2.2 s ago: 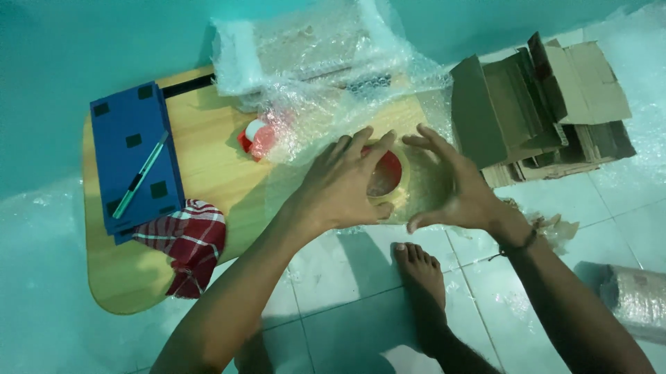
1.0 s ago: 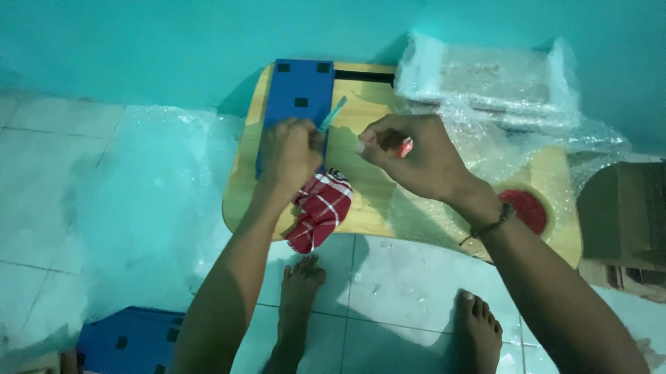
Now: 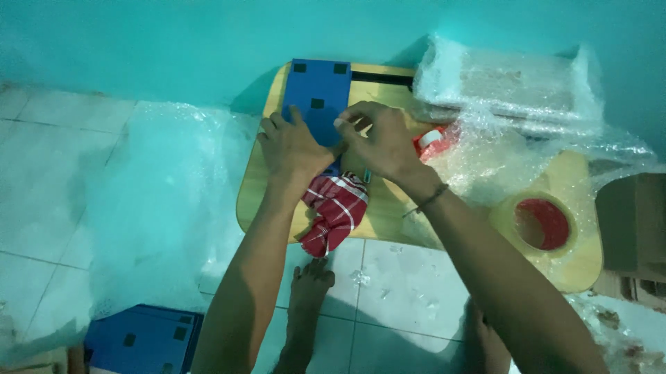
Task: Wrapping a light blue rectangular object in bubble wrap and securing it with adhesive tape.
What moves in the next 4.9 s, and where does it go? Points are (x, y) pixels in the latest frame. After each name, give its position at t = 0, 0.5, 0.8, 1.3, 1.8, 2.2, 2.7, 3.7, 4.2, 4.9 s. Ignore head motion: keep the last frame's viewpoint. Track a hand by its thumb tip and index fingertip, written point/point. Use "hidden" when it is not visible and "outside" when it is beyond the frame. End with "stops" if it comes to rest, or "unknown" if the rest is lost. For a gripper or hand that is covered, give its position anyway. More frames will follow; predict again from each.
blue-backed rectangular mirror: (316, 112) (312, 109) (312, 110) (315, 99) (355, 93) (478, 123) (650, 197) (586, 140) (543, 147) (534, 174)
roll of clear tape with red core: (539, 223) (539, 223) (539, 223) (539, 223) (539, 223) (539, 223) (539, 223) (538, 231) (537, 235) (350, 163)
left hand: (345, 137)/(290, 111) (341, 139)/(294, 113) (334, 137)/(292, 116) (326, 144)/(289, 108) (318, 156)/(310, 97) (405, 173)/(426, 120) (515, 182)/(552, 192) (503, 269)/(528, 217) (513, 265)/(531, 216) (338, 201)/(342, 134)
right hand: (346, 123)/(342, 118) (322, 99)/(328, 78) (324, 84)/(338, 58) (334, 63)/(351, 48) (437, 98)/(439, 54) (585, 162)/(597, 92) outside outside (609, 253)/(587, 160) (575, 265)/(586, 174)

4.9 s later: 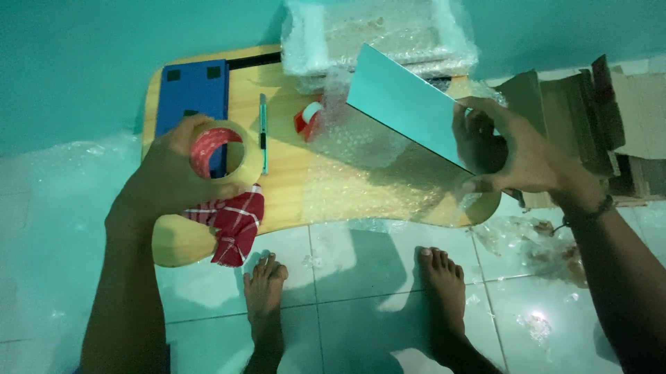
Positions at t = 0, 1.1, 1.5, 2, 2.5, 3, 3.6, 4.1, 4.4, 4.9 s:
blue-backed rectangular mirror: (421, 116) (410, 140) (411, 144) (383, 139) (416, 211) (411, 184) (410, 177) (396, 169) (398, 172) (405, 175)
roll of clear tape with red core: (222, 156) (199, 201) stops
sheet of bubble wrap: (380, 171) (380, 171) (380, 171) (380, 171) (430, 135) (434, 127) (423, 125) (406, 124) stops
left hand: (233, 197)/(217, 127) (374, 193)/(408, 89) (368, 184)/(404, 93) (315, 201)/(335, 108) (351, 256)/(377, 161) (366, 219)/(387, 145) (374, 208)/(390, 145) (358, 204)/(377, 133) (362, 209)/(385, 134) (371, 214)/(387, 141)
right hand: (468, 193)/(462, 104) (458, 204)/(451, 114) (462, 206)/(455, 108) (479, 180)/(471, 131) (493, 213)/(459, 123) (490, 213)/(461, 128) (506, 210)/(453, 137) (487, 214)/(474, 172) (488, 230)/(465, 151) (489, 234)/(466, 133)

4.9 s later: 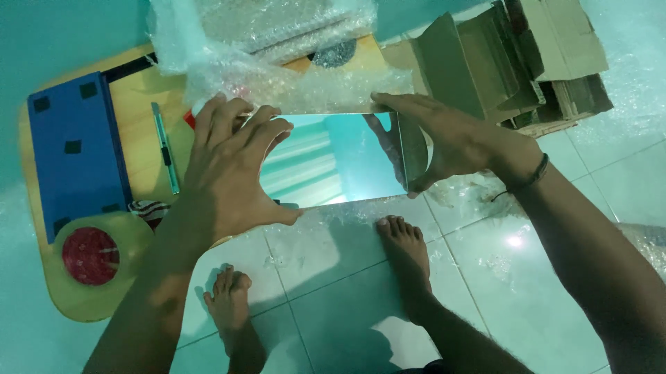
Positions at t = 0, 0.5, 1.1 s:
left hand: (294, 212)/(287, 131) (312, 209)/(294, 128) (249, 152)/(254, 124)

